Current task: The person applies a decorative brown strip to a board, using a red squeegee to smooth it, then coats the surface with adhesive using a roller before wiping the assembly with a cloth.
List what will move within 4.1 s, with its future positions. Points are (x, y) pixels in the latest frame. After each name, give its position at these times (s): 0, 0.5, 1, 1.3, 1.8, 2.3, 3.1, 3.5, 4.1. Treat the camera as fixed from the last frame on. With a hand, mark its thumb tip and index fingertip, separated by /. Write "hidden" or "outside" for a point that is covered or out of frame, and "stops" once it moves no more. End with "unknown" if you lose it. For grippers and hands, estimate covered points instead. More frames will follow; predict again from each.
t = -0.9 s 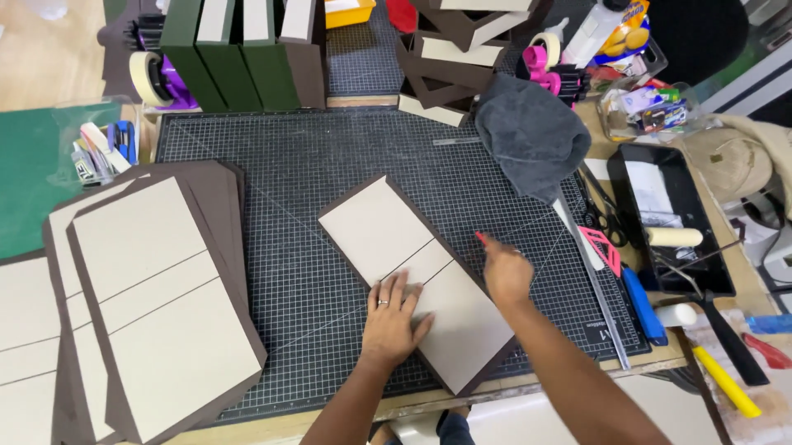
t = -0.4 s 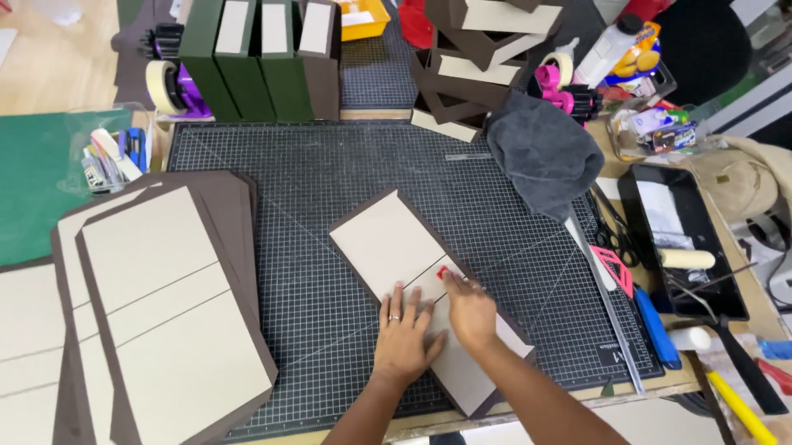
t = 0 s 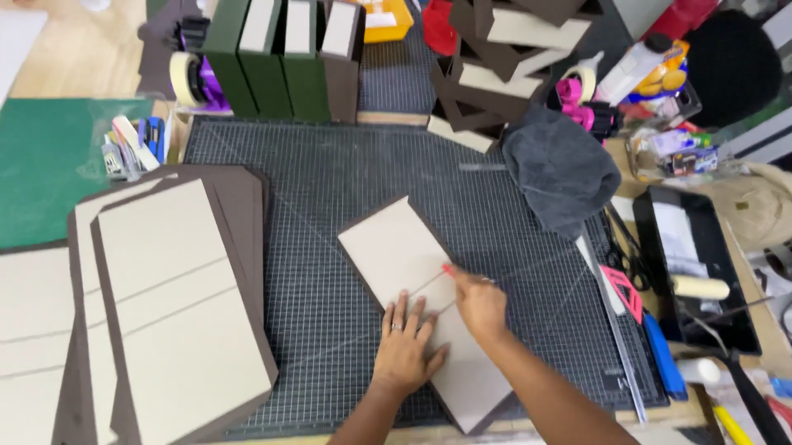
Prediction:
small red squeegee: (448, 268) (440, 236) (412, 238) (405, 233) (411, 215) (414, 196) (394, 213) (431, 219) (442, 268)
right hand: (460, 283)/(448, 264) (444, 236)/(451, 245) (424, 250)/(410, 234) (417, 243)/(404, 230) (418, 228)/(414, 219) (431, 207)/(418, 194) (409, 221)/(393, 211) (447, 228)/(431, 216) (458, 278)/(442, 264)

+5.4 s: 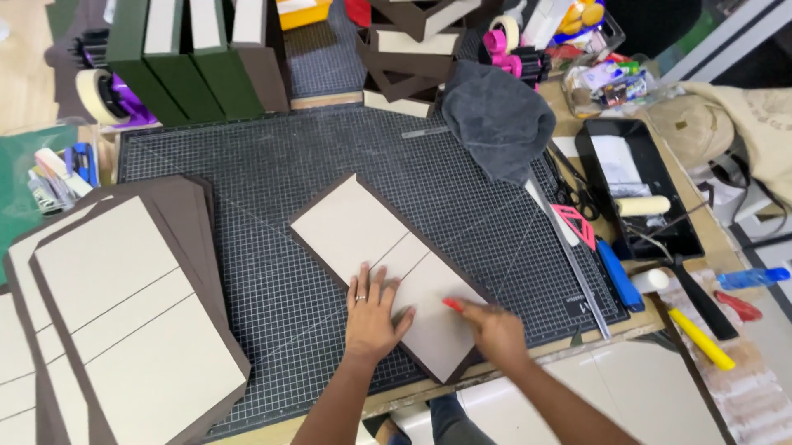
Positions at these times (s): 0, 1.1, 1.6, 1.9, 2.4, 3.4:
small red squeegee: (453, 304) (337, 174) (444, 271) (493, 324) (482, 301) (479, 228)
dark gray cloth: (497, 121) (497, 121) (497, 121) (497, 121) (497, 121) (476, 155)
right hand: (479, 315)/(448, 300) (353, 169)/(333, 168) (469, 262)/(446, 270) (518, 320)/(490, 320) (489, 305)/(475, 296) (464, 241)/(477, 236)

